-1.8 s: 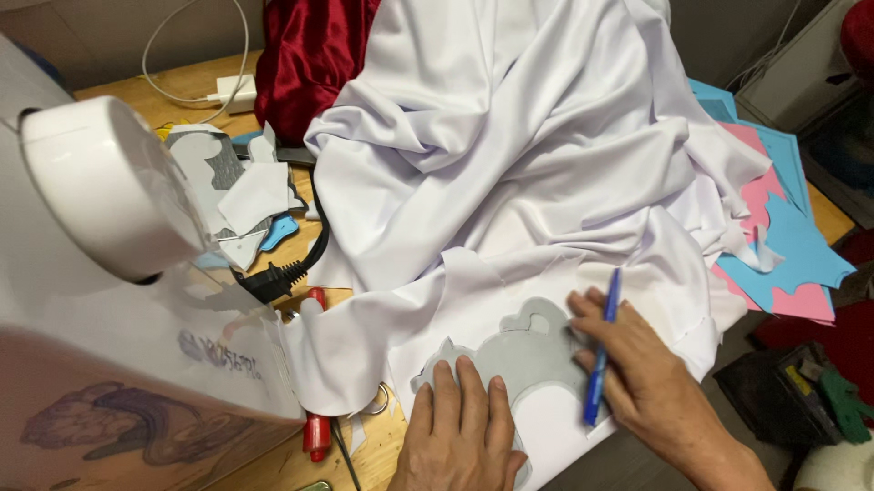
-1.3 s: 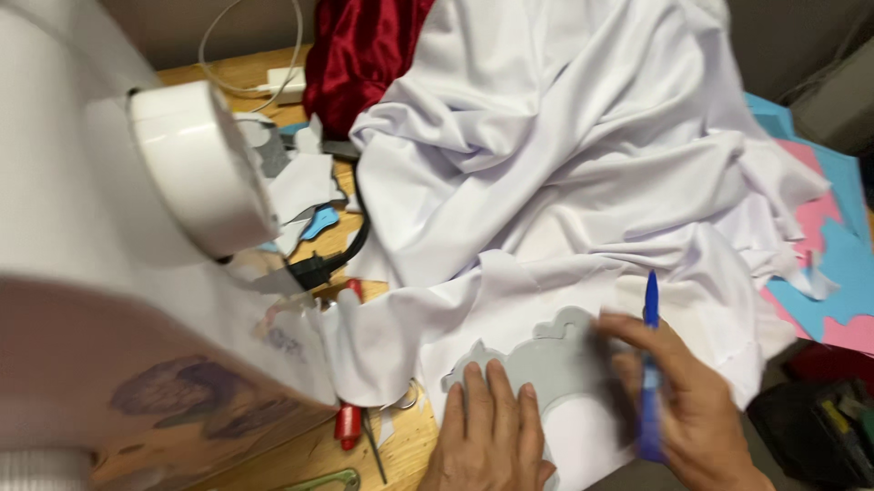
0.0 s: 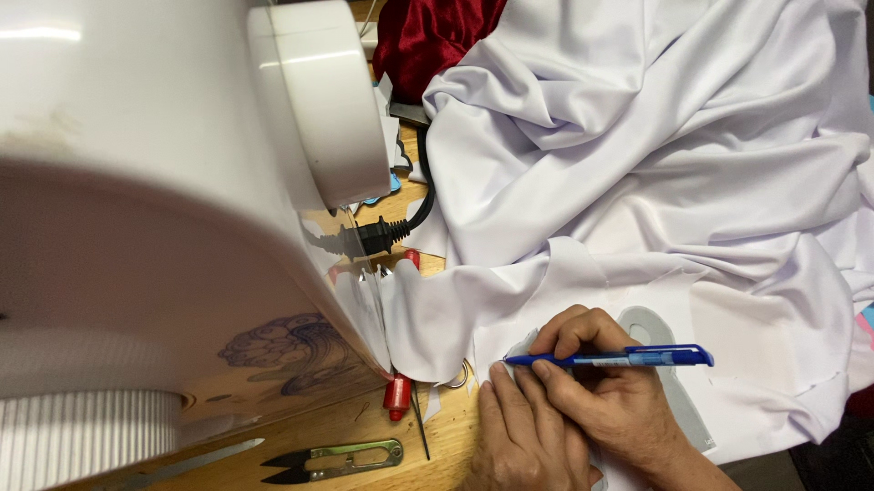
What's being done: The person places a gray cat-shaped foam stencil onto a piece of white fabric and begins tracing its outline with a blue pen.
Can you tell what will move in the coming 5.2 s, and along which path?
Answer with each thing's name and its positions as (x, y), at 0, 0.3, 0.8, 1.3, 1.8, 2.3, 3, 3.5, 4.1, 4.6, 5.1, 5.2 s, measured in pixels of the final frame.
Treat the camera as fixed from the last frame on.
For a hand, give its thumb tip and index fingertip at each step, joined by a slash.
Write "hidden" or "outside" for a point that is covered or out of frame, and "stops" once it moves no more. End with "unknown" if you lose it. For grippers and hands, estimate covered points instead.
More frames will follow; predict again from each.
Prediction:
blue pen: (610, 359) (608, 360) (606, 361) (608, 361) (611, 360) (616, 351) (618, 352) (629, 349) (610, 354) stops
gray cat-shaped foam stencil: (653, 366) (655, 374) (660, 377) (662, 379) (667, 379) (673, 378) (678, 382) stops
left hand: (592, 438)/(550, 383) (575, 435)/(547, 380) (575, 434)/(550, 379) (577, 433)/(550, 378) (582, 433)/(551, 378) (604, 436)/(555, 377) (609, 450)/(556, 381) (605, 453)/(556, 380) (612, 445)/(557, 377) stops
right hand: (543, 371)/(567, 370) (538, 372)/(561, 371) (538, 370)/(560, 372) (540, 367)/(562, 371) (544, 362)/(565, 369) (546, 354)/(570, 358) (551, 356)/(571, 358) (557, 351)/(581, 352) (543, 362)/(563, 364) (547, 358)/(567, 360) stops

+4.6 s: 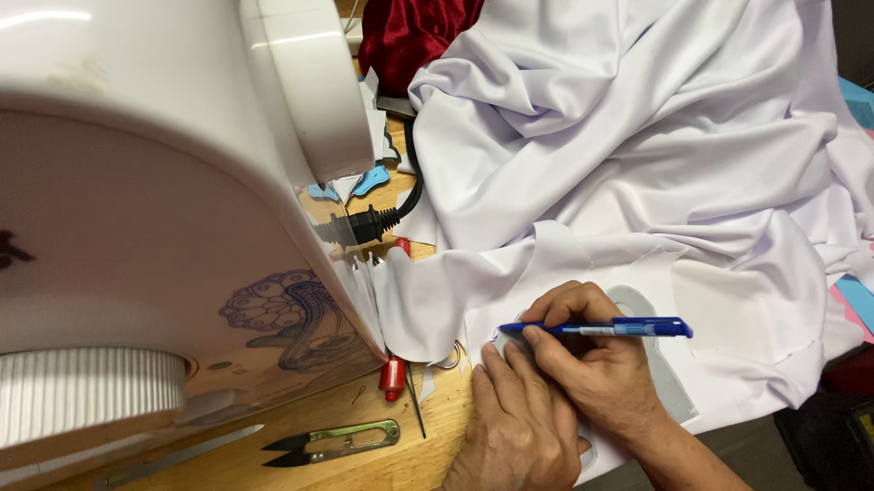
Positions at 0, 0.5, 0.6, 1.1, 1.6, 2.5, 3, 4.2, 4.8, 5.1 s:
blue pen: (595, 329) (594, 329) (596, 328) (608, 324) (600, 324) (603, 323) (608, 323) (610, 321) (613, 319) (621, 318)
gray cat-shaped foam stencil: (655, 359) (655, 359) (656, 360) (663, 362) (660, 361) (663, 362) (528, 343) (529, 342) (536, 343) (541, 339)
left hand: (595, 421)/(539, 359) (595, 422)/(540, 357) (595, 421)/(540, 357) (594, 423)/(537, 363) (591, 421)/(537, 359) (595, 431)/(547, 368) (595, 427)/(543, 379) (593, 431)/(545, 374) (586, 441)/(553, 366) (587, 440)/(546, 371)
right hand: (532, 337)/(551, 338) (533, 337)/(553, 339) (533, 336)/(553, 338) (544, 328)/(566, 331) (540, 328)/(560, 330) (541, 329)/(560, 330) (548, 327)/(567, 328) (549, 325)/(570, 328) (549, 325)/(570, 326) (553, 319)/(575, 320)

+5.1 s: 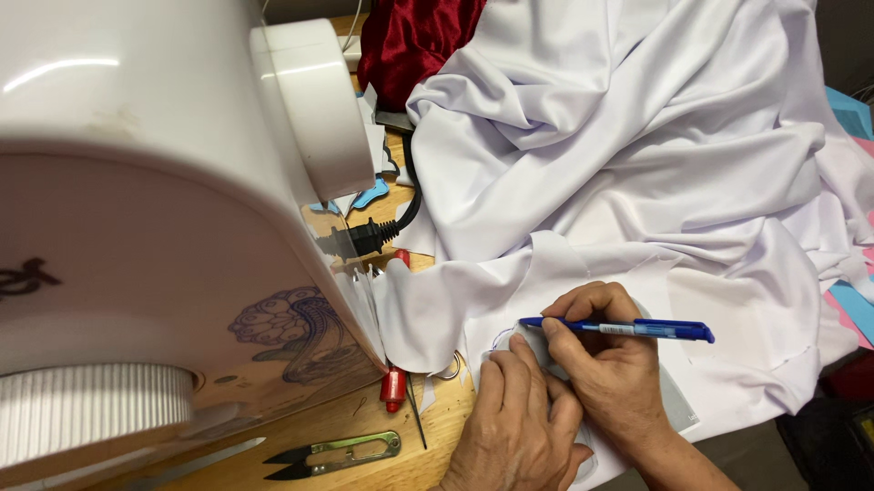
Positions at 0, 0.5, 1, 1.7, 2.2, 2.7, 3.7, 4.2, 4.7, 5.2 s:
blue pen: (617, 327) (613, 325) (613, 324) (614, 323) (636, 317) (625, 325) (630, 321) (621, 322) (619, 321) (614, 319)
gray cat-shaped foam stencil: (539, 349) (539, 348) (539, 347) (540, 346) (558, 355) (548, 354) stops
right hand: (550, 329)/(572, 329) (549, 328)/(570, 328) (549, 324)/(571, 325) (550, 325)/(570, 326) (569, 319)/(592, 319) (561, 331)/(583, 331) (564, 324)/(585, 325) (555, 327)/(578, 327) (555, 323)/(574, 324) (550, 321)/(569, 320)

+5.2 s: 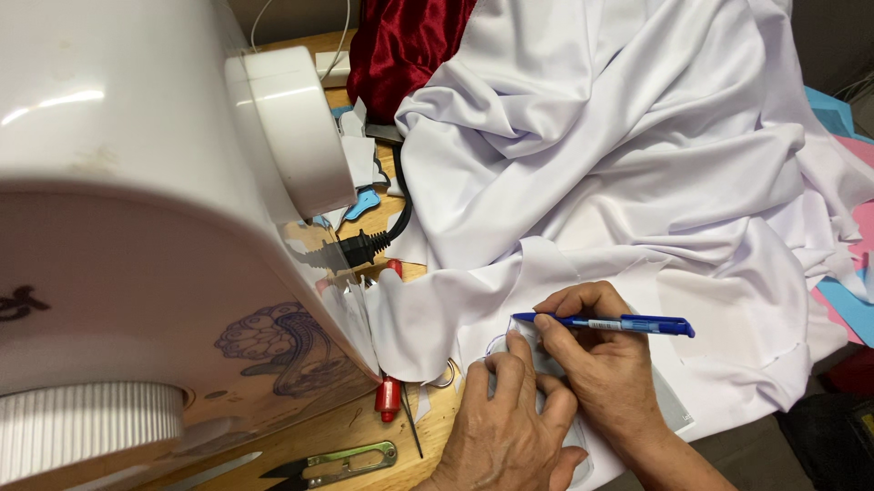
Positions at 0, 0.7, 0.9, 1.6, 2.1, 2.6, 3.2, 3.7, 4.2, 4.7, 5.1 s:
blue pen: (604, 322) (609, 323) (607, 323) (608, 323) (614, 320) (616, 324) (625, 323) (625, 324) (680, 316) (630, 320) (629, 327)
gray cat-shaped foam stencil: (544, 359) (542, 356) (542, 358) (543, 358) (545, 357) (543, 359) (548, 357) (556, 365) (576, 361) (561, 367) (554, 366)
right hand: (542, 326)/(560, 325) (546, 327)/(563, 328) (547, 331)/(564, 328) (547, 328)/(566, 328) (550, 324)/(570, 325) (554, 334)/(575, 332) (560, 331)/(585, 330) (561, 335)/(585, 332) (604, 319)/(635, 316) (564, 333)/(588, 331) (566, 339)/(588, 337)

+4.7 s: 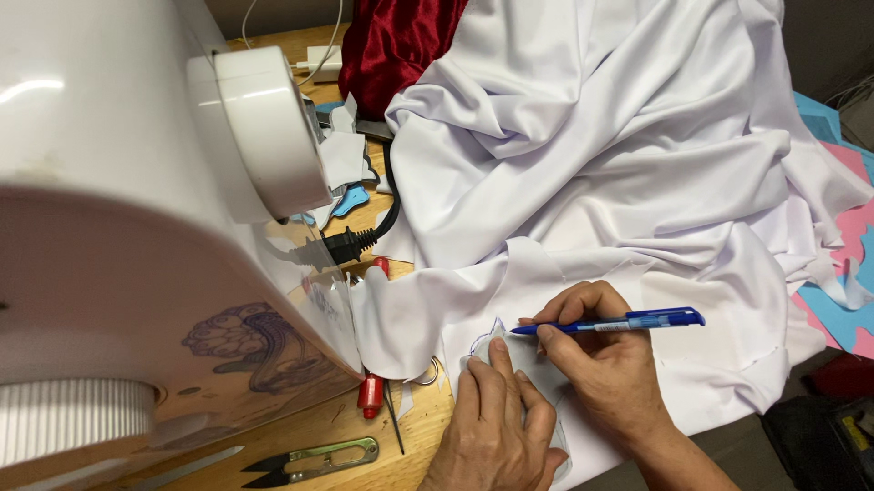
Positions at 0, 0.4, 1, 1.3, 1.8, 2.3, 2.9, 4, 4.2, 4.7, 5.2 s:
blue pen: (608, 323) (608, 330) (614, 320) (592, 306) (611, 323) (600, 327) (603, 333) (621, 334) (617, 336) (624, 332) (654, 321)
gray cat-shaped foam stencil: (541, 368) (535, 366) (546, 367) (543, 366) (541, 367) (543, 374) (544, 374) (549, 367) (546, 369) (550, 368) (563, 364)
left hand: (562, 451)/(516, 385) (560, 454)/(518, 389) (562, 457)/(521, 391) (562, 448)/(520, 379) (558, 462)/(525, 393) (560, 460)/(525, 391) (559, 459)/(526, 390) (557, 463)/(532, 376) stops
right hand: (544, 334)/(567, 333) (546, 340)/(567, 339) (549, 332)/(573, 330) (533, 324)/(557, 318) (549, 338)/(572, 334) (540, 337)/(559, 336) (543, 339)/(562, 341) (557, 341)/(578, 344) (553, 342)/(574, 346) (559, 341)/(580, 343) (583, 329)/(610, 329)

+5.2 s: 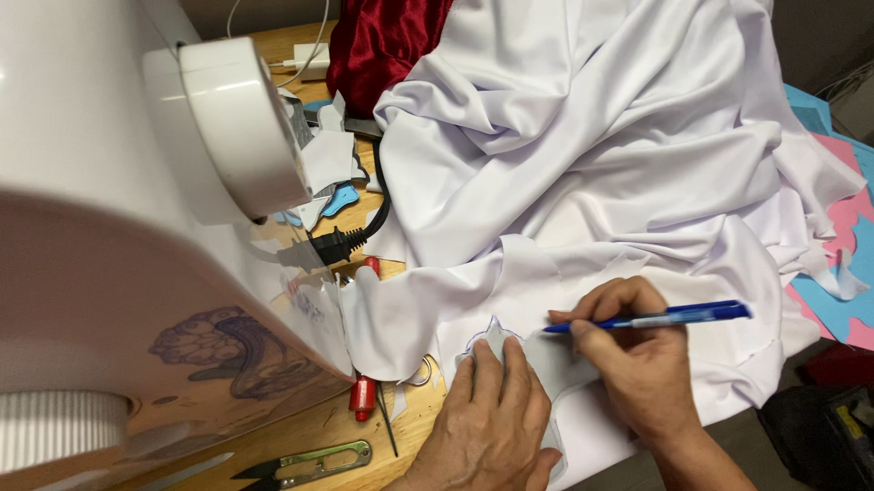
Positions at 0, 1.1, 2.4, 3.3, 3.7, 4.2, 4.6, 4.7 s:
blue pen: (647, 319) (662, 344) (627, 348) (628, 347) (631, 343) (632, 339) (636, 348) (630, 345)
left hand: (553, 462)/(530, 375) (553, 461)/(531, 365) (555, 460)/(534, 364) (554, 462)/(538, 363) (554, 464)/(550, 366) (550, 460)/(545, 364) (551, 446)/(550, 369) (553, 442)/(549, 371)
right hand: (575, 329)/(603, 329) (587, 343)/(616, 342) (562, 346)/(587, 348) (563, 346)/(588, 347) stops

